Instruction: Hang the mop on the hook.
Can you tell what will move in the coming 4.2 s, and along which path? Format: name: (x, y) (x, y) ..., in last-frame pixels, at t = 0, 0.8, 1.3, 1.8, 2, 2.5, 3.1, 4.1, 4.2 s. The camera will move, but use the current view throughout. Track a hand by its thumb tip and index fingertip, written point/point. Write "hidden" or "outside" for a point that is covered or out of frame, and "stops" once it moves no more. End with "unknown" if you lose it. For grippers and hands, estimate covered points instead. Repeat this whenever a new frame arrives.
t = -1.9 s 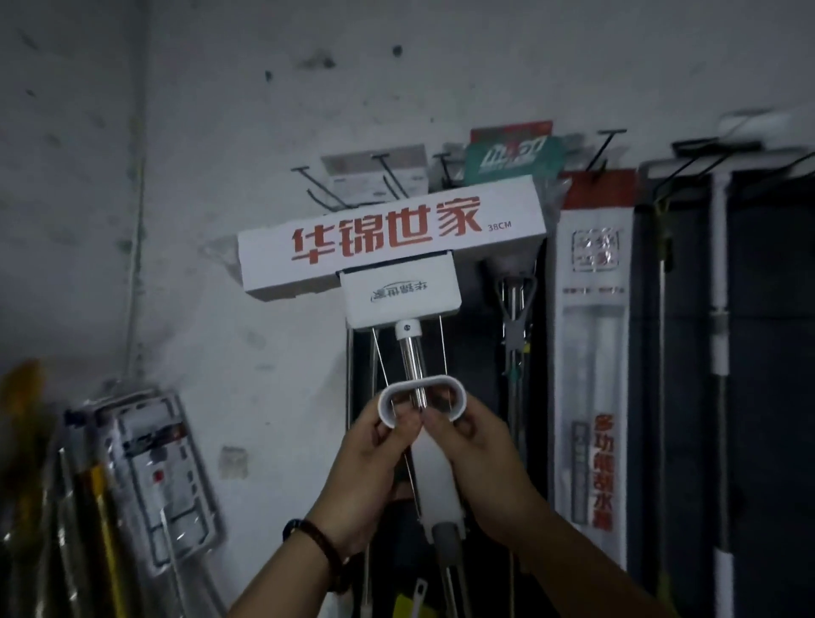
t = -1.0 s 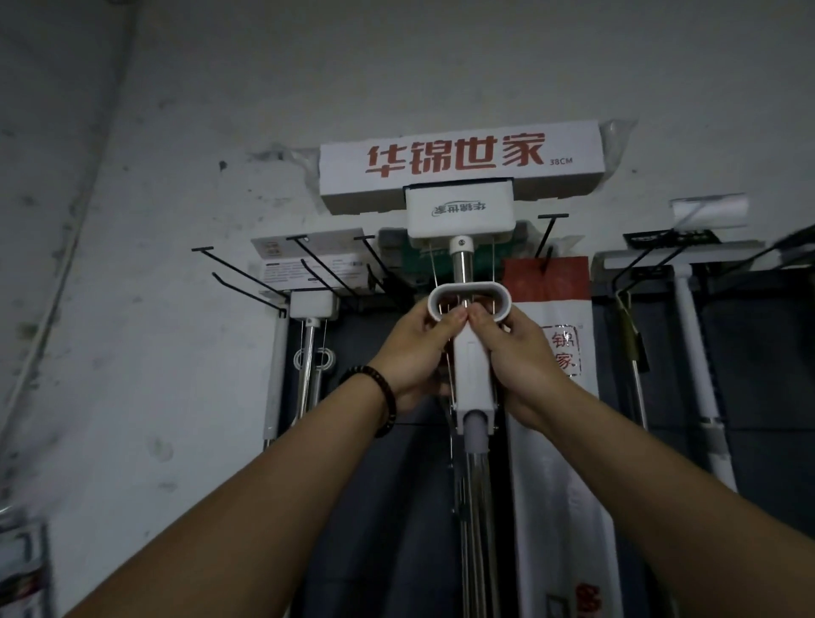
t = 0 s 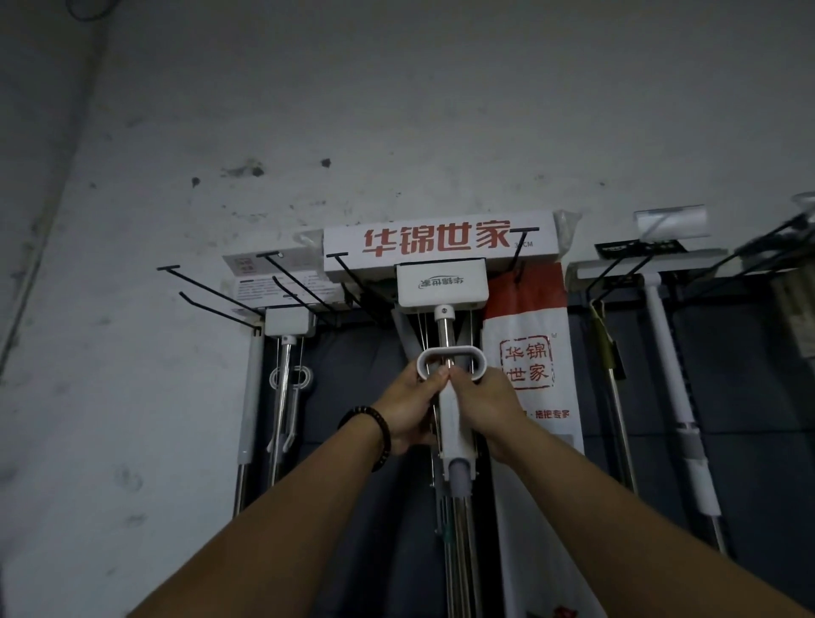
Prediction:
wide sponge mop with boxed head: (457, 459) (457, 452) outside outside outside outside hidden hidden hidden
left hand: (450, 366)/(458, 365) (441, 430)/(434, 423) outside unknown
right hand: (450, 363)/(446, 382) (449, 465)/(480, 421) outside unknown

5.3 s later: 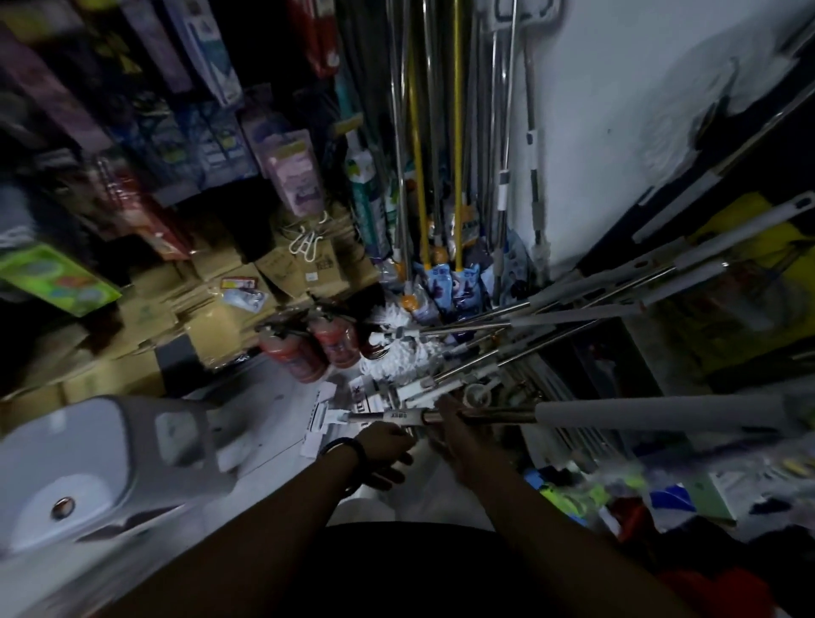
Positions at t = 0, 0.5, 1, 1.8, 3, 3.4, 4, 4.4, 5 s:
small sponge mop with boxed head: (469, 415) (448, 418) (461, 381) (476, 375) (418, 220) outside hidden hidden hidden
left hand: (412, 437)/(413, 447) (388, 415)/(399, 429) (415, 395)/(420, 399) (344, 364)/(373, 375) (378, 176)/(364, 162) (456, 60)/(449, 22) unknown
right hand: (435, 396)/(430, 406) (459, 391)/(444, 407) (413, 435)/(419, 447) (468, 374)/(505, 374) (337, 74)/(350, 76) outside unknown

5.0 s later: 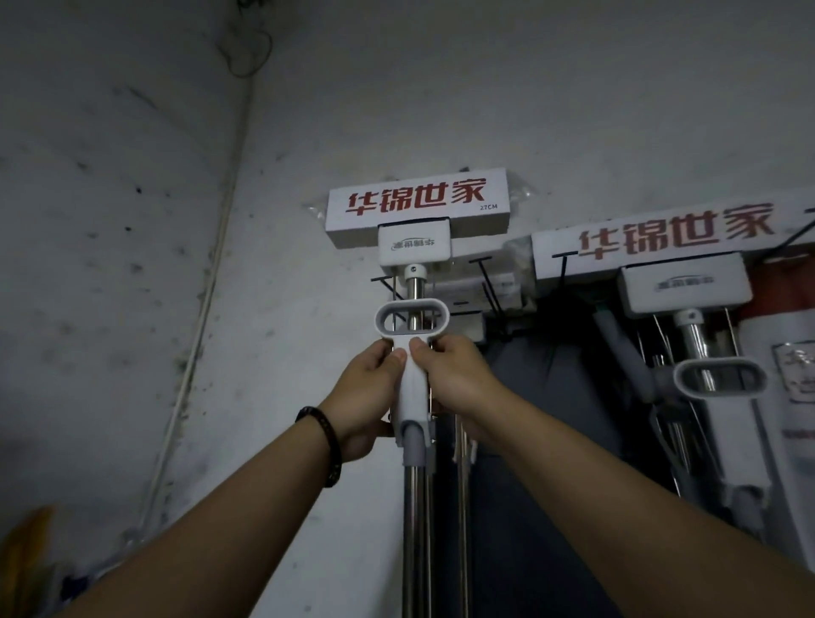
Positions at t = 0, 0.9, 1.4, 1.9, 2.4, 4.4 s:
small sponge mop with boxed head: (413, 440) (448, 434) (454, 446) (452, 464) (442, 532) hidden
left hand: (401, 348)/(420, 352) (433, 371)/(448, 368) (439, 385)/(455, 386) (436, 406)/(447, 407) outside unknown
right hand: (412, 337)/(404, 354) (438, 363)/(434, 377) (444, 375)/(442, 383) (441, 405)/(449, 404) outside outside

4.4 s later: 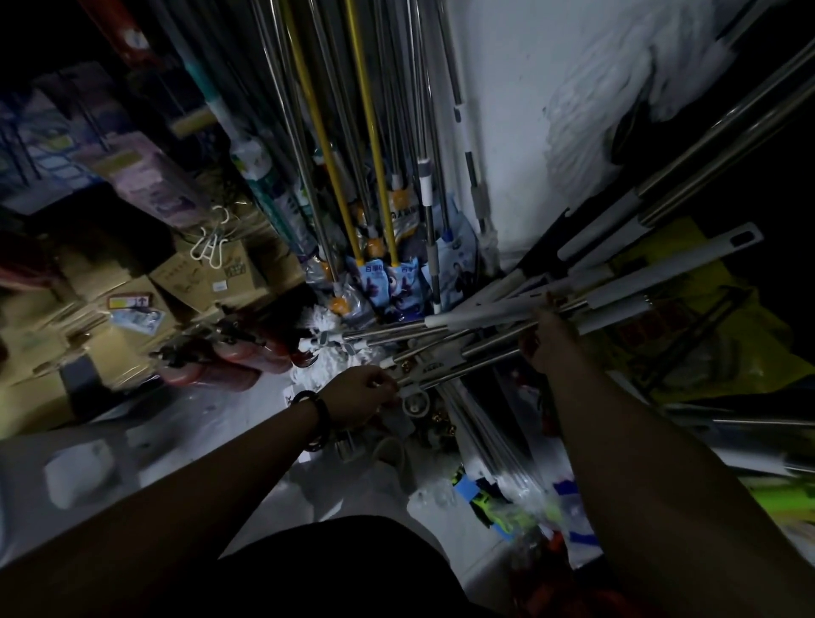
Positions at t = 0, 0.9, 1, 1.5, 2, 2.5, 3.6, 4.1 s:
small sponge mop with boxed head: (490, 342) (388, 394) (358, 399) (205, 469) (213, 457) (252, 423) (21, 345) outside
left hand: (392, 386)/(394, 392) (292, 443)/(297, 448) (259, 452)/(263, 461) (201, 456)/(225, 490) (187, 444)/(188, 456) (164, 437)/(195, 446) outside outside
right hand: (535, 305)/(531, 313) (340, 400)/(351, 408) (312, 410)/(316, 416) (67, 485)/(124, 468) (84, 512)/(110, 560) (156, 443)/(175, 445) outside outside

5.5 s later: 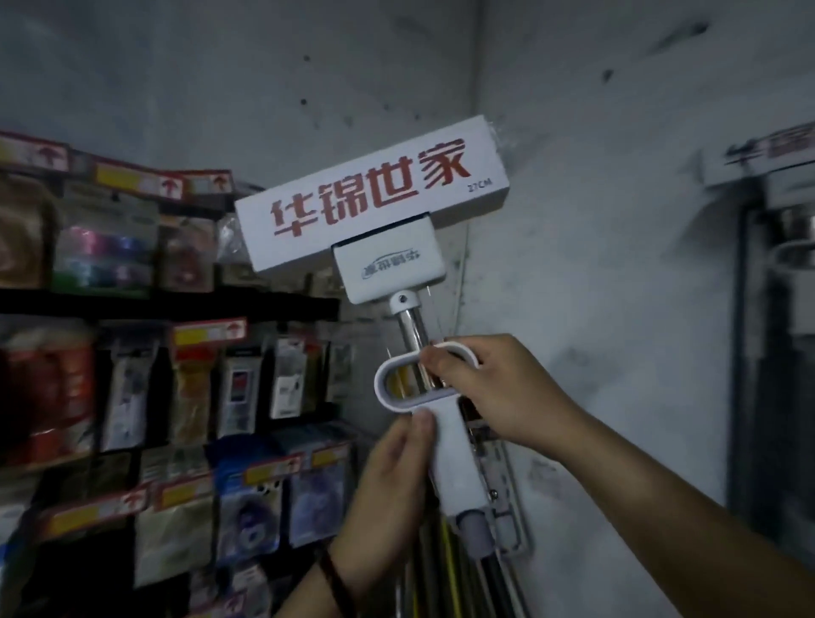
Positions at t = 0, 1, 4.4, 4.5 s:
small sponge mop with boxed head: (469, 510) (779, 321) outside outside
left hand: (439, 408)/(463, 401) (807, 203)/(800, 218) outside outside
right hand: (424, 347)/(419, 371) (800, 175)/(797, 208) unknown

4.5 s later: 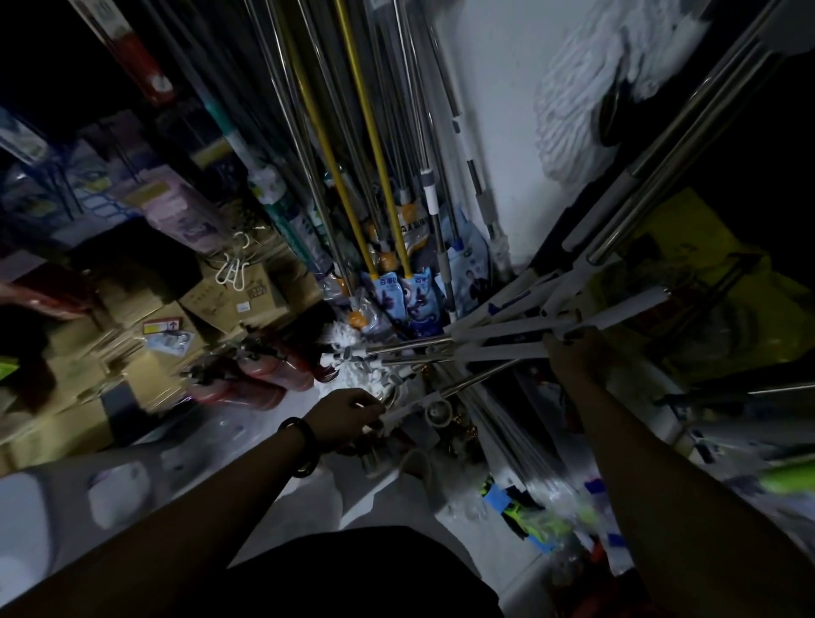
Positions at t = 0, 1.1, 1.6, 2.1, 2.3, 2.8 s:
flat mop with gray and black head: (471, 380) (471, 380) (492, 359) (477, 366) (450, 373) (361, 432)
left hand: (382, 406)/(381, 413) (383, 387)/(383, 397) (409, 398)/(409, 405) (405, 403)/(405, 409) (398, 405)/(400, 411) (309, 440)/(312, 453)
right hand: (548, 334)/(567, 332) (547, 316)/(564, 296) unknown

